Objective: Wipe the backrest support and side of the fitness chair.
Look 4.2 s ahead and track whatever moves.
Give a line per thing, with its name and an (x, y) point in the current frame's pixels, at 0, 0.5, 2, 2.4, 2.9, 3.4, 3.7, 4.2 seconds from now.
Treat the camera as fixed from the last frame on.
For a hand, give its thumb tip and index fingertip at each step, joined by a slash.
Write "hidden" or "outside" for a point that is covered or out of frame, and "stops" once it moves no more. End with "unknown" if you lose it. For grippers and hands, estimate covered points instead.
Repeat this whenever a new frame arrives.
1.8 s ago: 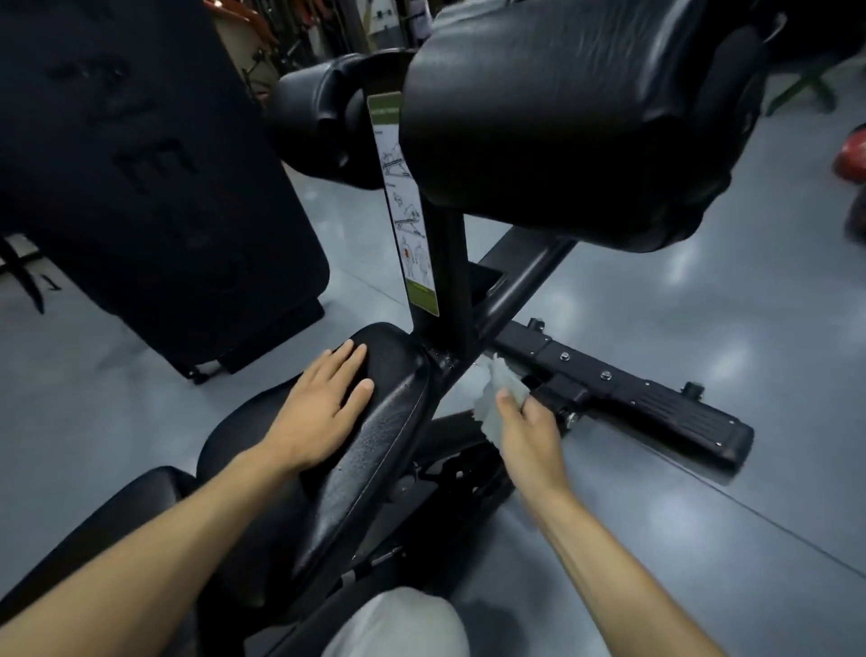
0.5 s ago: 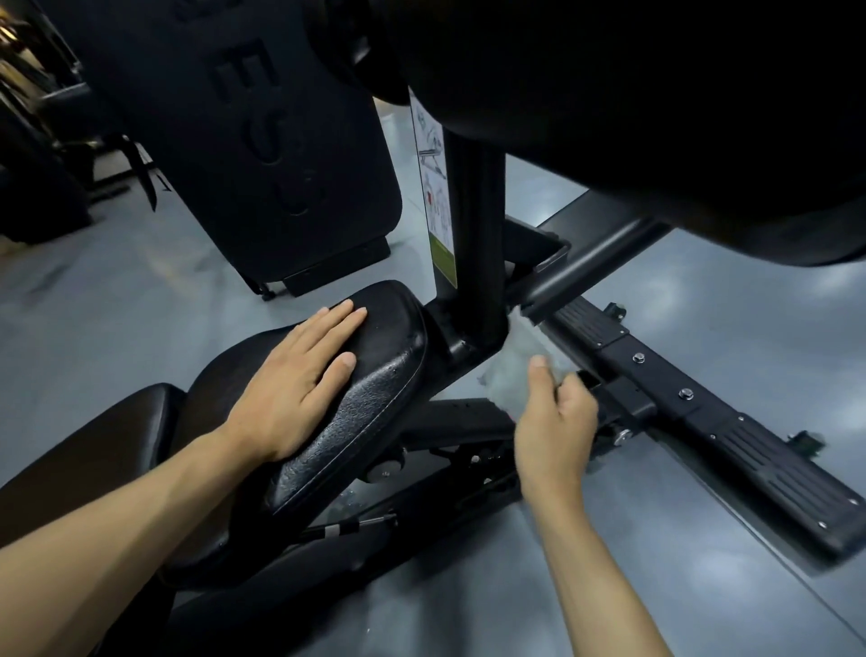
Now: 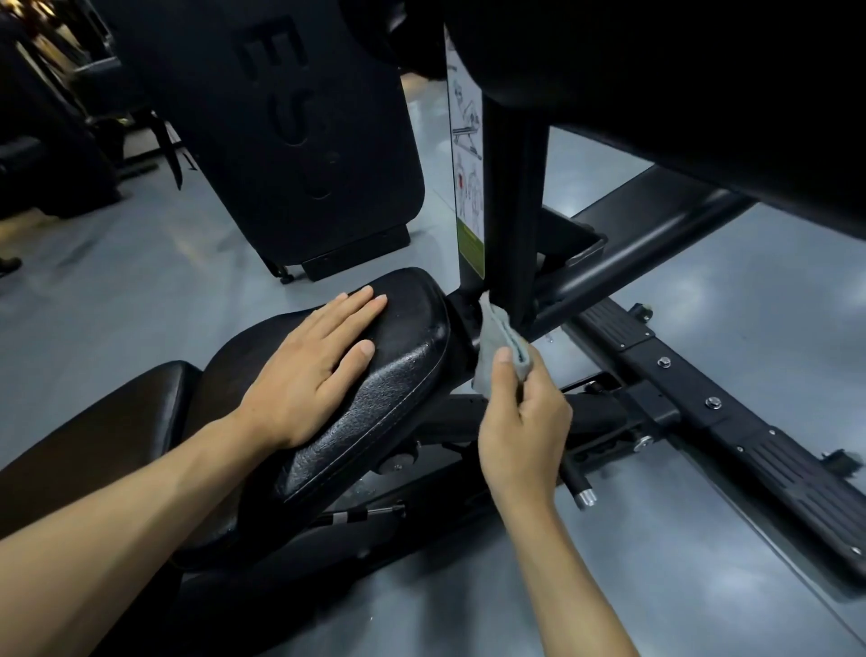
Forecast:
small gray cleaning cloth: (497, 345) (433, 288) (431, 304) (426, 327) (392, 295) (412, 273) (424, 287) (426, 292)
left hand: (367, 341)/(382, 295) (364, 341)/(379, 294) (361, 338)/(376, 292) (360, 337)/(375, 290) (341, 333)/(356, 287) (343, 334)/(362, 289) stops
right hand: (507, 350)/(495, 326) (426, 291)/(426, 267) (417, 320)/(420, 280) (391, 361)/(396, 310) (374, 314)/(374, 284) (416, 280)/(406, 260) (431, 302)/(410, 273) (435, 307)/(420, 272)

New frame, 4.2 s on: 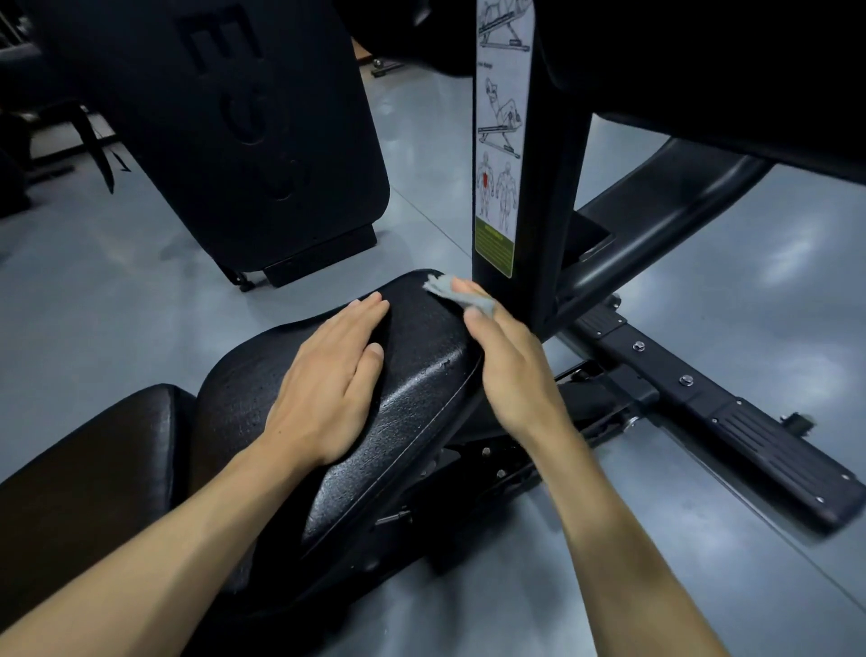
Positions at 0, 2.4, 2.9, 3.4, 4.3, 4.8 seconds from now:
small gray cleaning cloth: (459, 294) hidden hidden (399, 450) (363, 357) (378, 308)
left hand: (374, 344)/(386, 298) (368, 346)/(382, 304) (361, 343)/(384, 310) (360, 366)/(395, 336) (291, 378)/(319, 337) (280, 372)/(300, 325)

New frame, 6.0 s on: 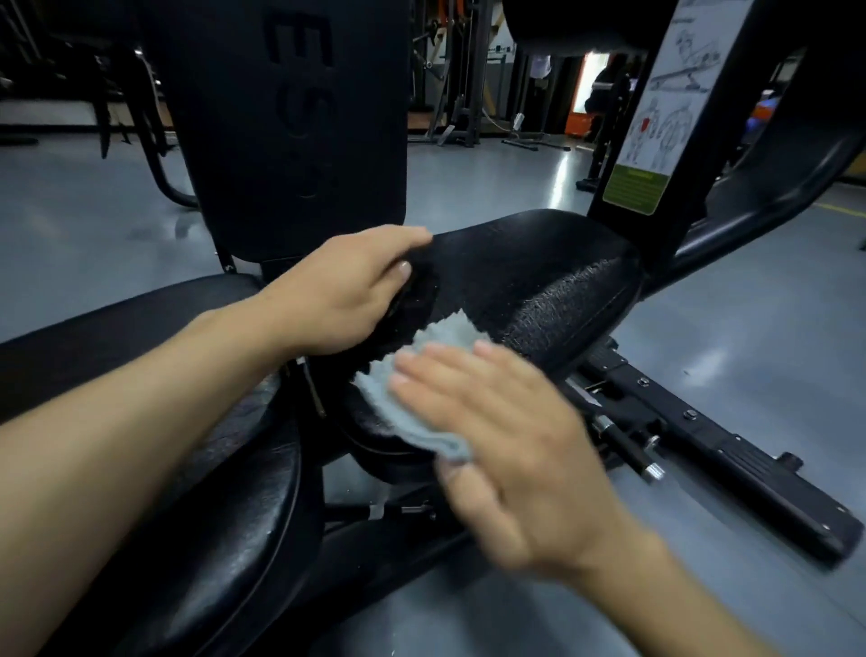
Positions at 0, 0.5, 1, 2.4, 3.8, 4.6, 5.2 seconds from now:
small gray cleaning cloth: (422, 385) (335, 352) (386, 431) (590, 311) (365, 410) (327, 271) (200, 336)
left hand: (403, 263)/(429, 242) (235, 342)/(275, 293) (312, 369)/(360, 326) (379, 396)/(436, 347) (105, 311)/(186, 273) (70, 331)/(146, 295) (51, 326)/(118, 290)
right hand: (444, 443)/(405, 375) (299, 421)/(301, 348) (365, 569)/(339, 474) (582, 340)/(611, 301) (378, 523)/(347, 448) (321, 205)/(298, 248) (206, 333)/(232, 352)

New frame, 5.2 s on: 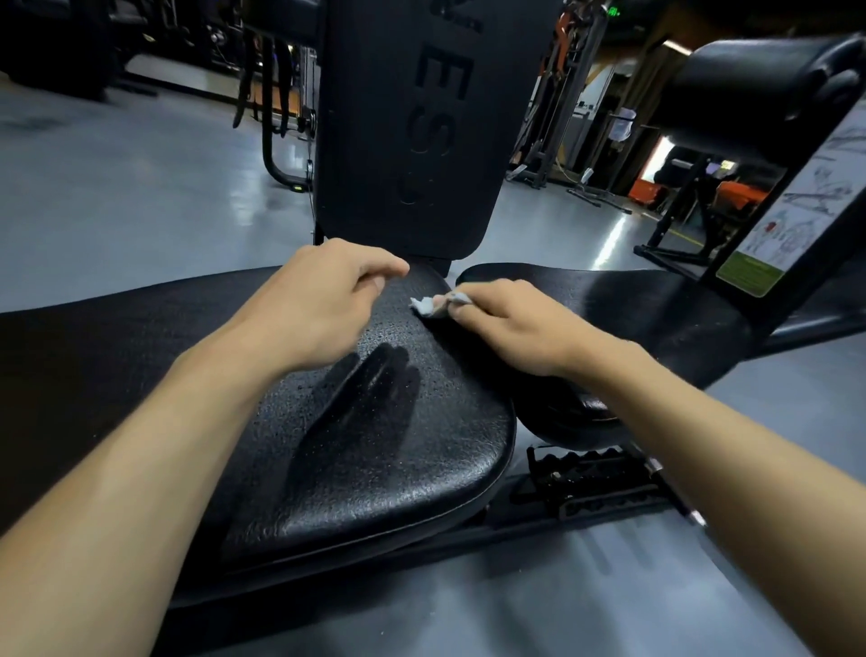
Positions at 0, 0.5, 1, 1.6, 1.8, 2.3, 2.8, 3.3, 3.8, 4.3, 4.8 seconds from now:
small gray cleaning cloth: (438, 303) (467, 290) (507, 374) (517, 494) (498, 430) (488, 423) (419, 296) (401, 443) (462, 459) (467, 473) (412, 503)
left hand: (379, 273)/(411, 260) (383, 286)/(414, 273) (405, 290)/(435, 276) (395, 319)/(426, 307) (376, 308)/(409, 293) (356, 321)/(382, 302) (320, 306)/(358, 290) (273, 330)/(313, 316) (348, 382)/(377, 365) (283, 444)/(314, 408) (167, 492)/(212, 446)
right hand: (452, 303)/(449, 321) (465, 288)/(473, 317) (525, 391)/(500, 359) (507, 538)/(522, 450) (486, 465)/(503, 394) (481, 463)/(478, 397) (420, 304)/(418, 307) (383, 528)/(345, 453) (455, 513)/(435, 433) (445, 531)/(444, 466) (391, 569)/(375, 495)

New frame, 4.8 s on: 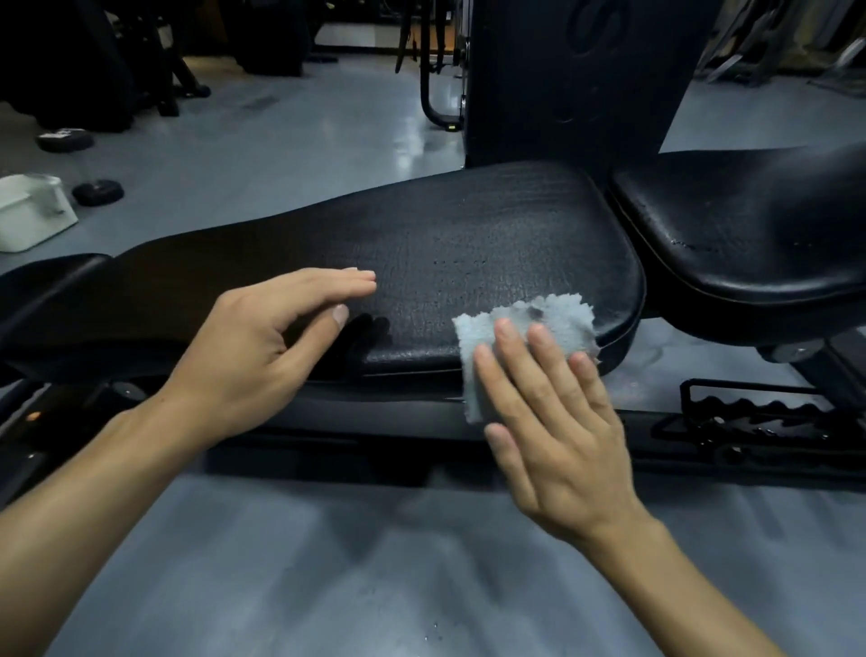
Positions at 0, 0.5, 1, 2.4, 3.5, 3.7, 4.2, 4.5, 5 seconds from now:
small gray cleaning cloth: (524, 350) (447, 343) (509, 339) (487, 330) (536, 290) (460, 226) (614, 269) (671, 249) (642, 331)
left hand: (341, 308)/(369, 285) (335, 311)/(362, 287) (325, 310)/(352, 285) (500, 362)/(479, 290) (509, 312)/(541, 261) (455, 242)/(460, 206) (595, 274)/(618, 246) (673, 257)/(674, 255) (624, 367)/(634, 353)
right hand: (501, 404)/(489, 334) (455, 384)/(429, 325) (517, 374)/(486, 315) (602, 341)/(614, 278) (632, 363)/(634, 306) (620, 357)/(627, 298) (716, 373)/(704, 325) (718, 377)/(692, 337) (714, 368)/(689, 331)

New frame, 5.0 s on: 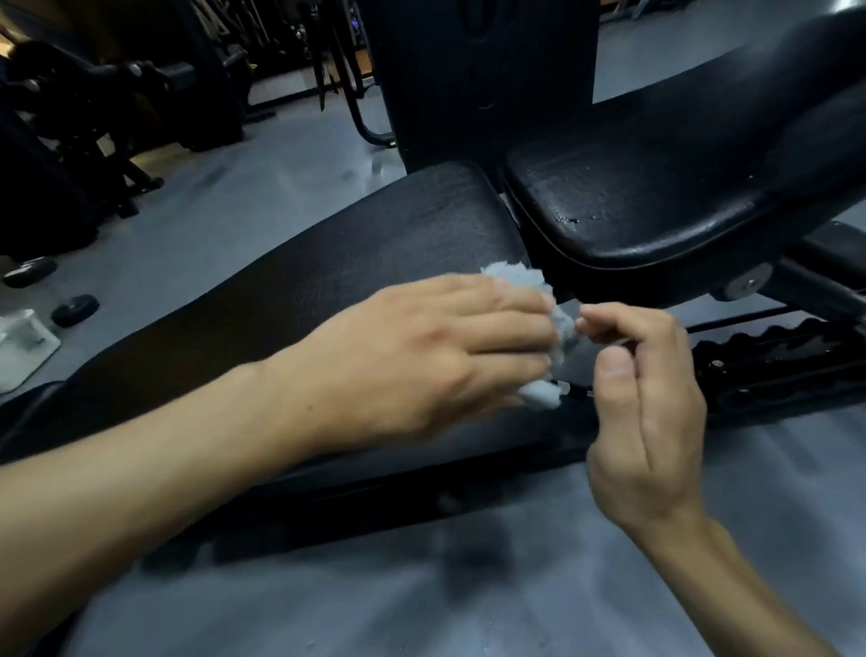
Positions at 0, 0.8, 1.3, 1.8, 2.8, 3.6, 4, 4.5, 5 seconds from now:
small gray cleaning cloth: (533, 329) (325, 443) (108, 511) (110, 531) (185, 614) (251, 597) (200, 603) (227, 519) (136, 515)
left hand: (520, 375)/(537, 352) (299, 486)/(337, 457) (101, 544)/(134, 499) (74, 504)/(118, 500) (167, 575)/(200, 582) (250, 605)/(235, 594) (229, 609)/(232, 562) (228, 518)/(207, 502) (136, 513)/(104, 503)
right hand: (618, 348)/(589, 312) (359, 481)/(350, 404) (247, 531)/(242, 467) (220, 541)/(215, 487) (186, 637)/(235, 533) (263, 573)/(272, 580) (186, 588)/(183, 586) (154, 484)/(154, 496) (98, 485)/(104, 490)

